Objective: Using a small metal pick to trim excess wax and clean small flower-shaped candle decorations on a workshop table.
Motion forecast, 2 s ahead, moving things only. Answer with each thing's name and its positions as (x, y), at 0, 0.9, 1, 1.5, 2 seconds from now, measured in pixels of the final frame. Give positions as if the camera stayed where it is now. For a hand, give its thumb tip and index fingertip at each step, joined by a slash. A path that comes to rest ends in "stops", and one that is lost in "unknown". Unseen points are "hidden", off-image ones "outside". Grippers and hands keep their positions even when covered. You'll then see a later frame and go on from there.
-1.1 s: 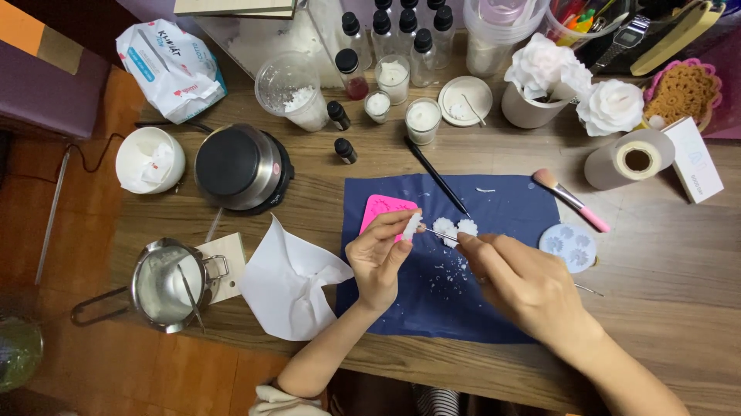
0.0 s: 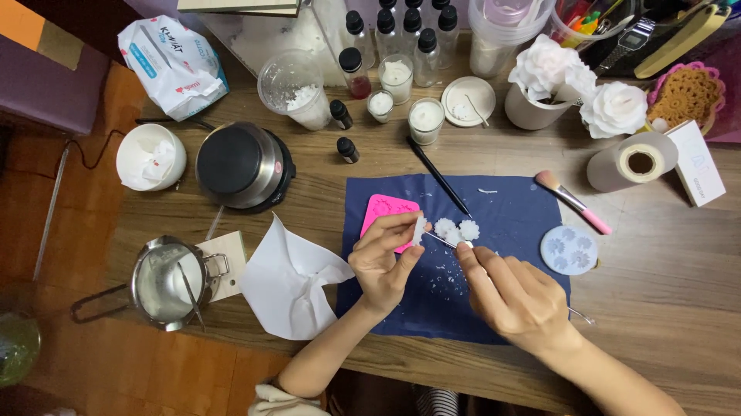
thin metal pick: (507, 275) (507, 264) (510, 266) (497, 264) (490, 276)
right hand: (478, 262)/(462, 245) (472, 249)/(469, 264) (464, 255)/(457, 251) (486, 261)/(458, 255) (456, 252)/(446, 258)

